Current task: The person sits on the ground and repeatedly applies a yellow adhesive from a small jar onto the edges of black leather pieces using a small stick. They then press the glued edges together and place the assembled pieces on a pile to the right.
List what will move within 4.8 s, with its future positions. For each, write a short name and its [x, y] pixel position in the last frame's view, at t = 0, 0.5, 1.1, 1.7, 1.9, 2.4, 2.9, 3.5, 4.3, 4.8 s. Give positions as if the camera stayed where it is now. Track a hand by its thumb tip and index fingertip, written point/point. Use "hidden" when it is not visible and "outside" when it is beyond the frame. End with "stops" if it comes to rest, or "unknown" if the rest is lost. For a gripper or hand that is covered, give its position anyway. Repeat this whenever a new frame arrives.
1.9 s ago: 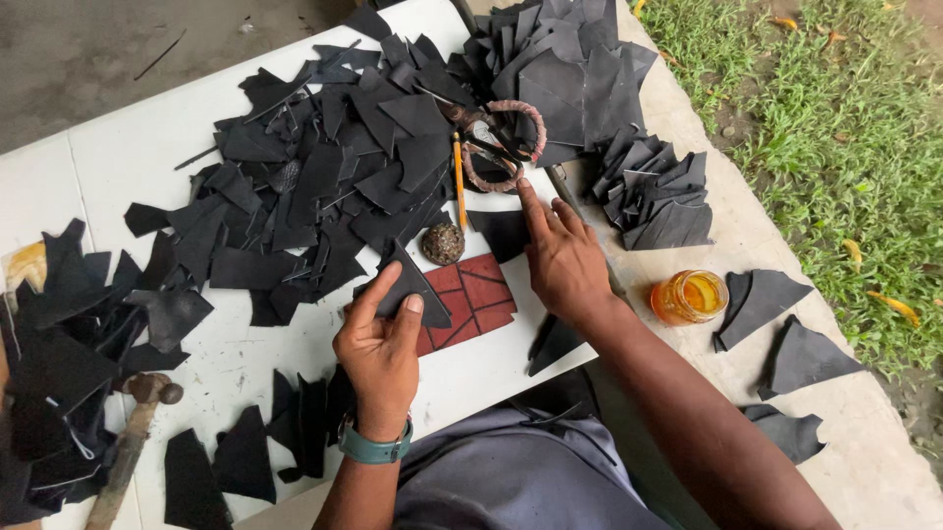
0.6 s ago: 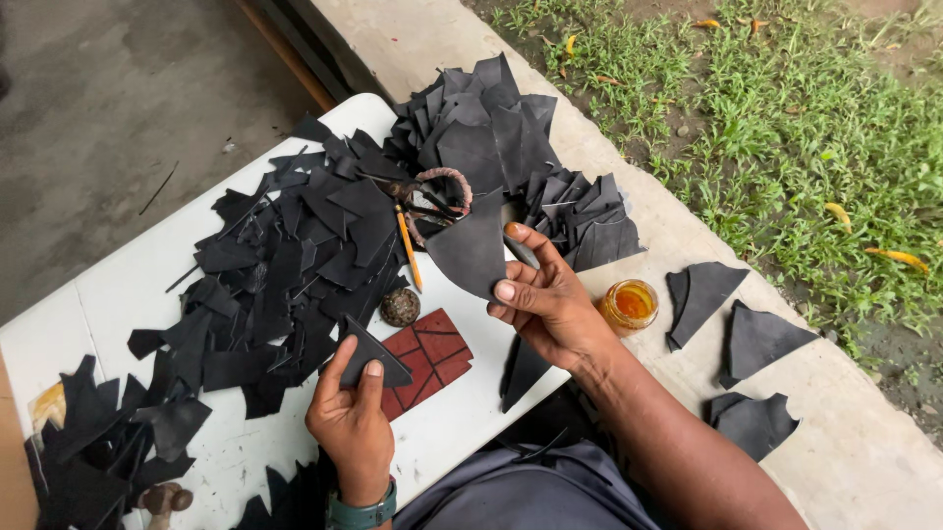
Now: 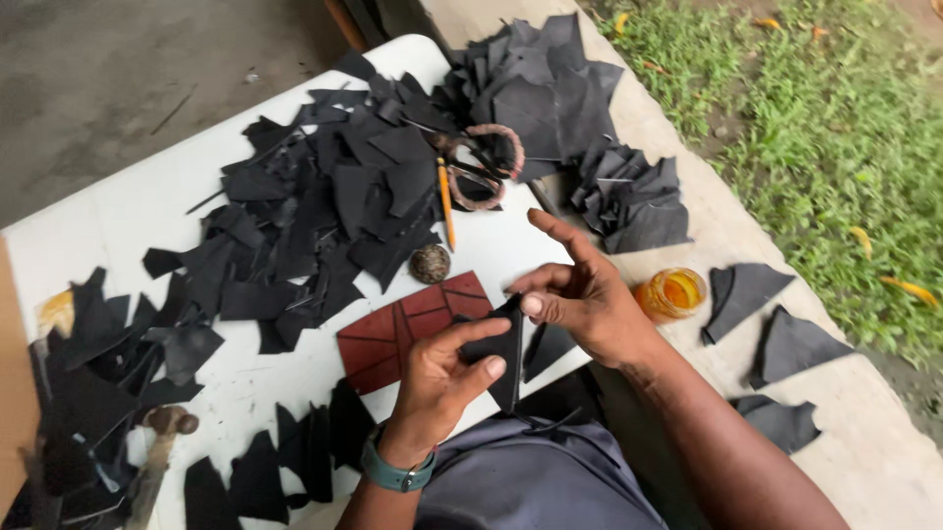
black leather piece: [492, 347] [555, 353] [561, 358] [563, 358] [564, 363] [538, 333] [553, 332] [552, 328] [557, 336] [556, 336]
curved black leather piece: [504, 350] [564, 355] [569, 360] [573, 361] [574, 365] [547, 334] [562, 334] [561, 328] [567, 337] [564, 338]
left hand: [496, 367]/[504, 331] [547, 365]/[562, 320] [550, 371]/[566, 325] [552, 370]/[568, 327] [555, 373]/[570, 328] [532, 346]/[541, 311] [549, 359]/[554, 309] stops
right hand: [530, 307]/[537, 220] [614, 400]/[602, 320] [631, 370]/[628, 294] [608, 443]/[587, 371] [636, 373]/[632, 291] [681, 326]/[688, 306] [655, 397]/[650, 320] [600, 459]/[574, 372] [596, 445]/[577, 382] [579, 482]/[564, 431]

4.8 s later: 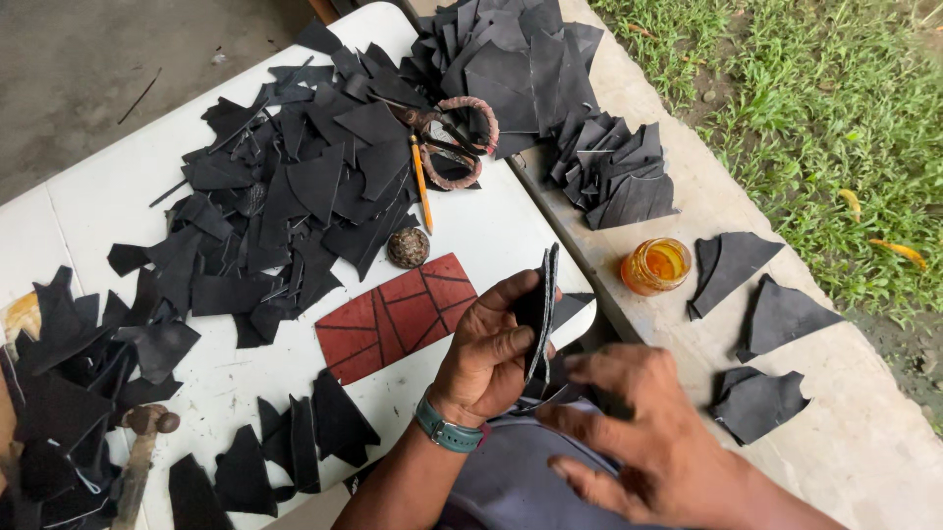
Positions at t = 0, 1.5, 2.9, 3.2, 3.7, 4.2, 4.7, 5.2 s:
black leather piece: [538, 311] [523, 255] [531, 245] stops
curved black leather piece: [547, 312] [525, 257] hidden hidden hidden hidden hidden hidden
small stack of black leather pieces: [634, 202] [634, 202] [634, 202] [652, 203] [646, 200] [659, 217] [648, 212] [555, 272]
left hand: [527, 334]/[536, 278] [521, 249]/[531, 221] [622, 207]/[650, 172] [631, 201]/[650, 187] [630, 214]/[643, 172] [647, 213]/[659, 201] [623, 216]/[633, 219] [547, 270]/[555, 242]
right hand: [561, 459]/[545, 409] [608, 424]/[600, 361] [695, 212]/[756, 123] [665, 219]/[702, 131] [666, 210]/[695, 124] [666, 230]/[675, 148] [687, 302]/[688, 251] [643, 309]/[648, 265]

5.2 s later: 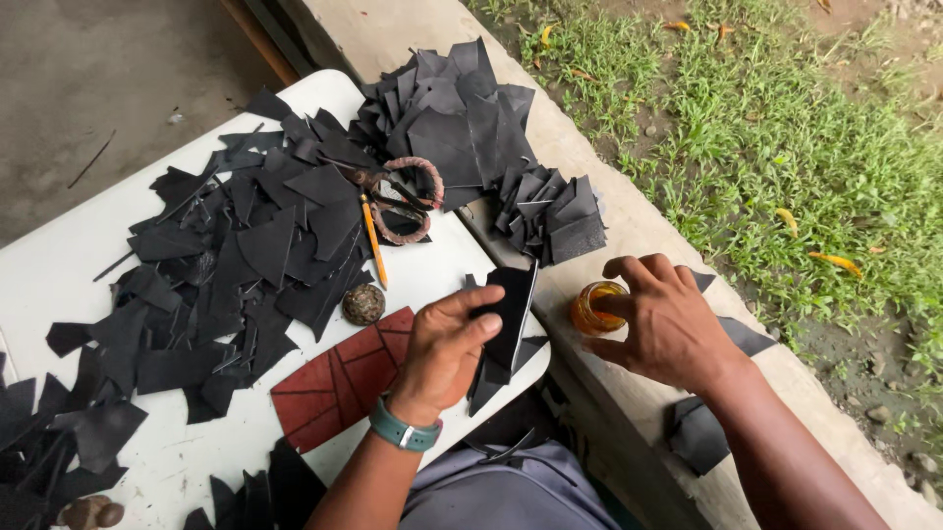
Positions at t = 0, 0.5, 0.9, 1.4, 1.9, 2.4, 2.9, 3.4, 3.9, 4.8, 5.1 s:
small stack of black leather pieces: [508, 317] [521, 342] [529, 350] [540, 372] [531, 359] [510, 338] [525, 339] [518, 334] [517, 355] [524, 376] [520, 374]
left hand: [494, 320]/[500, 292] [499, 346]/[509, 311] [510, 358]/[521, 319] [521, 373]/[535, 330] [513, 365]/[524, 322] [492, 347]/[499, 312] [504, 357]/[514, 311] [502, 351]/[510, 308] [498, 370]/[508, 323] [497, 389]/[514, 341] [497, 387]/[514, 340]
right hand: [588, 351]/[591, 307] [611, 364]/[608, 302] [626, 373]/[630, 330] [594, 394]/[583, 308] [567, 430]/[552, 348] [622, 323]/[620, 299] [592, 419]/[569, 329] [560, 457]/[531, 375] [565, 414]/[537, 356] [570, 389]/[552, 308] [572, 405]/[549, 348]

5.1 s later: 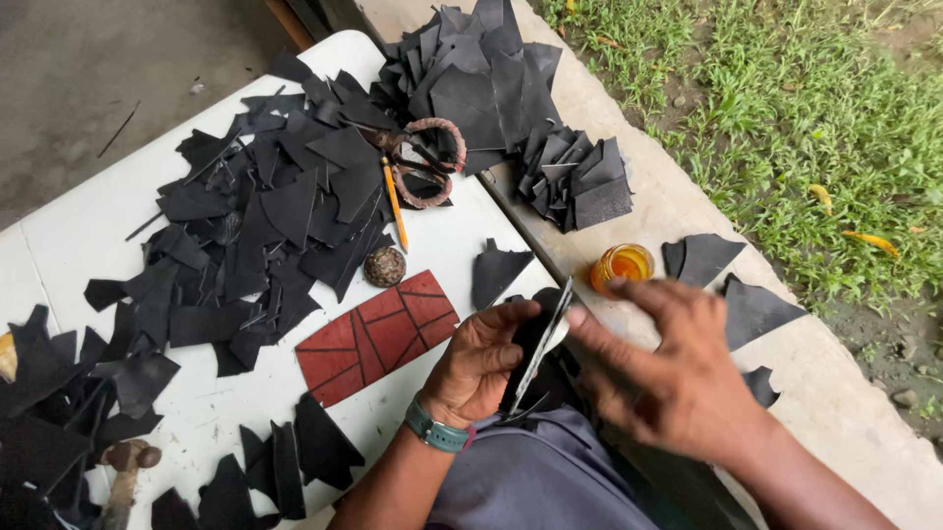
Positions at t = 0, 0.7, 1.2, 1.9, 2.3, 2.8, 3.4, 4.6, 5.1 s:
small stack of black leather pieces: [539, 343] [470, 291] [473, 222] [461, 234] stops
small stack of black leather pieces: [601, 203] [601, 203] [601, 203] [624, 207] [616, 225] [620, 228] [598, 227] [510, 316] [534, 334]
left hand: [517, 354]/[535, 309] [458, 294]/[466, 259] [470, 225]/[466, 194] [593, 217]/[602, 209] [595, 240]/[602, 213] [609, 237]/[613, 192] [575, 238]/[578, 215] [499, 318]/[504, 282] [519, 334]/[530, 297]
right hand: [592, 373]/[572, 312] [554, 478]/[509, 421] [575, 439]/[553, 381] [675, 329]/[707, 264] [676, 243]/[721, 147] [638, 242]/[635, 143] [656, 268]/[655, 197] [645, 326]/[649, 283] [579, 375]/[567, 297]

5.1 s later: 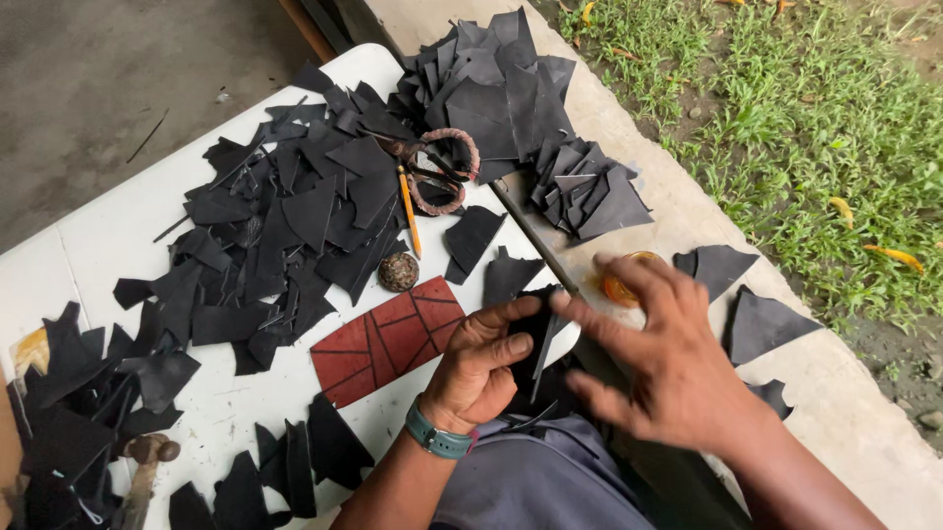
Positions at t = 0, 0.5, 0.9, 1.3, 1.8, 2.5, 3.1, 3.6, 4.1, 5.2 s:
small stack of black leather pieces: [536, 339] [528, 327] [516, 316] [521, 322] [527, 312] [529, 353] [530, 347] [432, 298] [459, 365] hidden
red card with black line pattern: [389, 340] [389, 340] [389, 340] [389, 340] [389, 340] [389, 340] [389, 340] [389, 340] [350, 355] [354, 357]
left hand: [524, 339]/[535, 303] [518, 330]/[528, 294] [502, 322]/[512, 288] [506, 325]/[517, 292] [515, 325]/[525, 285] [514, 359]/[531, 314] [517, 355]/[531, 314] [430, 308]/[432, 273] [450, 370]/[464, 330] [608, 233]/[604, 184]
right hand: [581, 379]/[569, 303] [558, 427]/[540, 349] [595, 395]/[590, 350] [654, 306]/[652, 280] [577, 433]/[540, 354] [576, 371]/[552, 313] [563, 413]/[533, 348] [574, 449]/[556, 380] [624, 394]/[635, 322] [717, 287]/[763, 227]

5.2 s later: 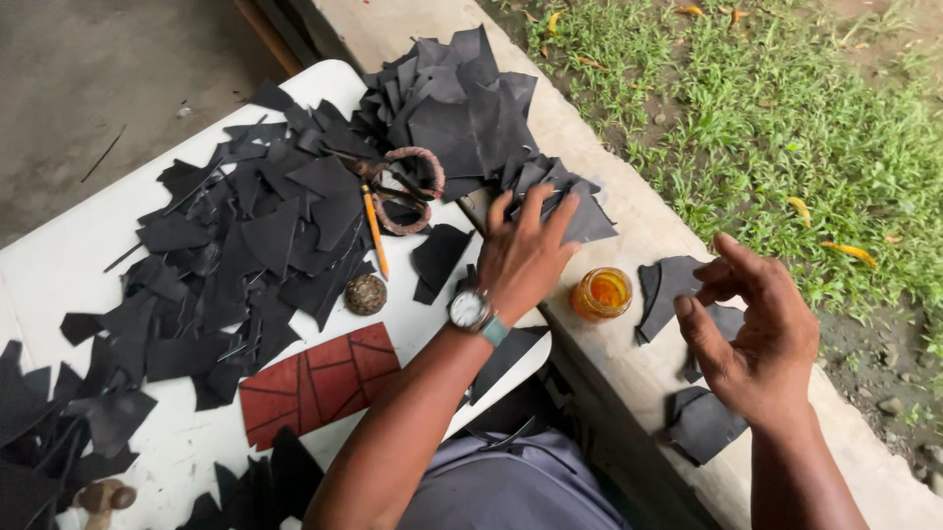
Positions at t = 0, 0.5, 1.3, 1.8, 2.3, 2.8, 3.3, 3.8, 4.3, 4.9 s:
small stack of black leather pieces: [589, 218] [596, 220] [583, 239] [509, 301] [504, 307] [564, 261] [500, 271] [509, 322] [507, 341] [494, 328]
left hand: [577, 247]/[572, 198] [585, 237]/[593, 198] [557, 248]/[581, 195] [496, 302]/[502, 277] [492, 315]/[493, 278] [557, 281]/[565, 274] [505, 286]/[501, 251] [498, 336]/[504, 287] [500, 353]/[509, 303] [492, 337]/[498, 290]
right hand: [683, 300]/[724, 241] [665, 264]/[712, 197] [614, 333]/[607, 282] [599, 338]/[598, 291] [636, 365]/[628, 329] [648, 341]/[670, 264] [530, 363]/[590, 297] [585, 383]/[581, 304] [555, 402]/[539, 321] [580, 382]/[567, 329]

